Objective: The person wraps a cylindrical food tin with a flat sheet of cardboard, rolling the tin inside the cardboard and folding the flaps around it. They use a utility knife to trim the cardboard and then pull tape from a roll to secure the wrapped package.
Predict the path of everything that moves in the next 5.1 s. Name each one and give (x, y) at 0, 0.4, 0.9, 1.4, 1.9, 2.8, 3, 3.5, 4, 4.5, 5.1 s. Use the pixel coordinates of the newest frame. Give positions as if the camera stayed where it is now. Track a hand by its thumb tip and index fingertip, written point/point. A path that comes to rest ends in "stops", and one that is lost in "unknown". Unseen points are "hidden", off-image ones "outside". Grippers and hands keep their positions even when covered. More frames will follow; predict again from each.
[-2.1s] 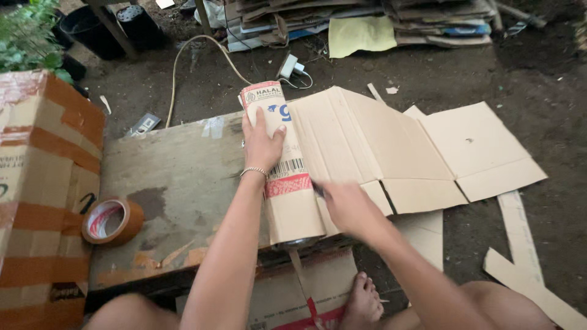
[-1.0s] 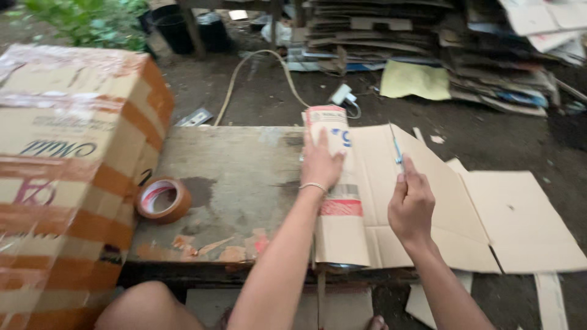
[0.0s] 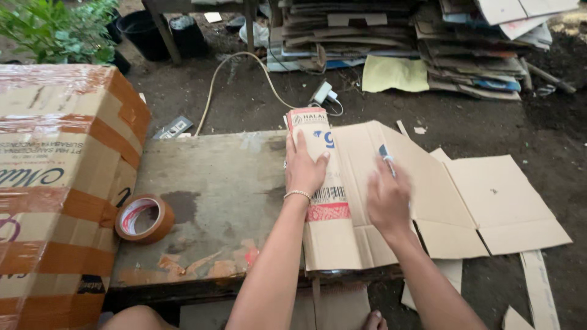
printed cardboard sheet with tin: (332, 183) (327, 191) (348, 185) (352, 188) (350, 187) (353, 180) (352, 178) (322, 187) (272, 191) (274, 198) (271, 198)
light blue utility knife: (388, 162) (402, 174) (402, 174) (402, 174) (402, 174) (402, 174) (402, 174) (402, 174) (402, 174) (402, 174) (305, 184)
left hand: (326, 155)/(294, 130) (319, 160)/(288, 137) (348, 170)/(327, 141) (369, 170)/(346, 142) (374, 165)/(353, 141) (352, 190)/(333, 190) (356, 185)/(345, 191) (321, 195)/(315, 197) (274, 200)/(250, 186) (292, 189)/(272, 150) (287, 192)/(279, 160)
right hand: (367, 177)/(374, 160) (331, 161)/(335, 176) (355, 164)/(350, 180) (358, 171)/(343, 175) (381, 156)/(383, 162) (361, 217)/(379, 187) (360, 217)/(376, 187) (321, 229)/(343, 197) (273, 234)/(298, 200) (272, 249)/(298, 207) (310, 202)/(317, 195)

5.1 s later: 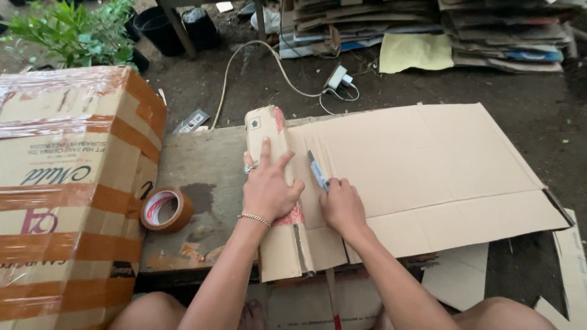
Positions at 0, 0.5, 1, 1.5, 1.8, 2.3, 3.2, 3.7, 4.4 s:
printed cardboard sheet with tin: (284, 188) (281, 193) (281, 193) (286, 188) (288, 183) (288, 180) (290, 184) (302, 181) (329, 179)
light blue utility knife: (318, 173) (294, 138) (288, 135) (296, 154) (309, 205) (336, 316) (388, 179) stops
left hand: (299, 181)/(291, 150) (293, 183)/(268, 144) (291, 179)/(272, 145) (298, 174)/(279, 143) (300, 168)/(280, 137) (300, 165)/(280, 134) (296, 169)/(280, 138) (295, 174)/(281, 142) (354, 171)/(340, 142)
right hand: (324, 190)/(331, 183) (301, 155)/(299, 138) (290, 146)/(294, 142) (306, 159)/(304, 156) (325, 204)/(314, 191) (357, 327)/(347, 295) (308, 164)/(312, 166) (309, 161)/(315, 172) (356, 168)/(363, 158)

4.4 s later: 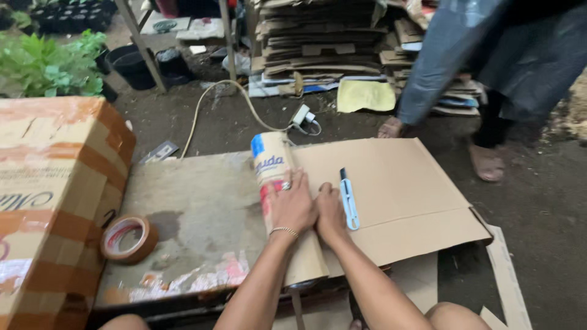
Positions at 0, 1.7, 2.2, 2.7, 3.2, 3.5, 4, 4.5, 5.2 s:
printed cardboard sheet with tin: (293, 206) (292, 206) (293, 206) (293, 204) (292, 206) (293, 210) (264, 213) (264, 217) (260, 227)
left hand: (314, 198)/(302, 172) (311, 201)/(298, 172) (312, 200)/(299, 171) (306, 200)/(284, 158) (273, 202)/(253, 174) (271, 232)/(266, 202) (231, 230)/(237, 200) (261, 171)/(248, 158) (257, 174)/(245, 159)

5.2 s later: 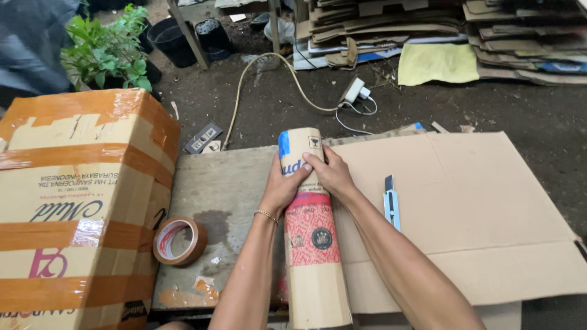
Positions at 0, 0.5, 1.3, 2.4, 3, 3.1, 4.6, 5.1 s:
printed cardboard sheet with tin: (312, 225) (314, 215) (313, 214) (336, 205) (356, 206) (356, 207) (307, 207) (305, 209)
light blue utility knife: (392, 205) (392, 205) (392, 205) (392, 205) (392, 205) (392, 205) (392, 205) (371, 183)
left hand: (309, 167)/(294, 148) (342, 207)/(311, 165) (302, 187)/(283, 160) (335, 200)/(327, 182) (370, 200)/(338, 176) (363, 201)/(336, 177) (319, 196)/(310, 166) (314, 199)/(305, 168)
right hand: (308, 157)/(313, 148) (312, 148)/(308, 145) (328, 180)/(315, 193) (360, 175)/(352, 178) (375, 184)/(375, 172) (373, 197)/(372, 175) (366, 286)/(356, 273) (370, 202)/(377, 188)

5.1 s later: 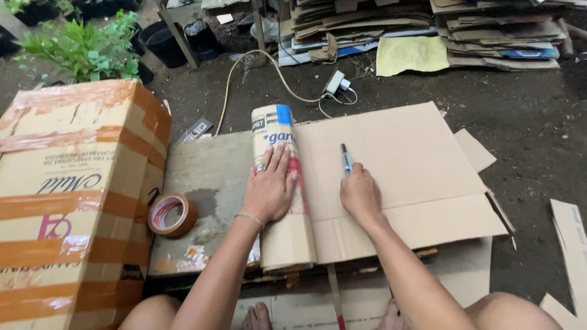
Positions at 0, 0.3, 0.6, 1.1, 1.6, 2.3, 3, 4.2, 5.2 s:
printed cardboard sheet with tin: (286, 185) (283, 187) (283, 187) (288, 185) (291, 183) (291, 181) (314, 176) (322, 176) (321, 179)
light blue utility knife: (347, 161) (309, 135) (296, 134) (304, 197) (393, 185) (405, 187) (405, 187) (406, 176) (333, 123)
left hand: (293, 175)/(285, 149) (290, 179)/(283, 151) (292, 178)/(285, 151) (297, 174)/(290, 148) (299, 172)/(292, 147) (258, 168)/(277, 166) (276, 174)/(296, 161) (347, 190)/(329, 153) (334, 182)/(331, 156)
right hand: (347, 179)/(354, 167) (318, 154)/(316, 148) (305, 144)/(304, 142) (322, 201)/(319, 196) (417, 220)/(415, 202) (264, 194)/(309, 165) (319, 191)/(322, 163) (385, 186)/(414, 174) (337, 127)/(328, 120)

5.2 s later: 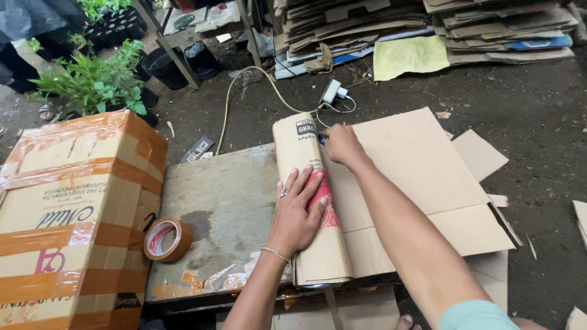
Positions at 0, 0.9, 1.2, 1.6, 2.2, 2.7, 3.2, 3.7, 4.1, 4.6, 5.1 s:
printed cardboard sheet with tin: (312, 197) (322, 192) (321, 189) (320, 190) (339, 188) (349, 184) (358, 185) (356, 186) (357, 187) (357, 187) (362, 185)
light blue utility knife: (323, 138) (440, 201) (448, 196) (452, 210) (452, 210) (452, 210) (444, 190) (388, 147) (361, 117) (363, 133) (423, 253)
left hand: (324, 200)/(320, 173) (329, 192)/(324, 165) (331, 190)/(279, 174) (305, 194)/(294, 173) (315, 196)/(329, 187) (350, 200)/(321, 174) (369, 198)/(368, 164) (379, 197)/(366, 165) (375, 200)/(363, 169) (373, 196)/(366, 169) (372, 186)/(332, 169)
right hand: (330, 140)/(322, 133) (466, 243)/(458, 222) (432, 209)/(440, 189) (316, 176)/(341, 181) (332, 197)/(352, 164) (360, 191)/(368, 176) (414, 188)/(428, 180) (400, 162)/(393, 156) (365, 127)/(359, 121) (369, 138)/(358, 129) (438, 249)/(420, 231)

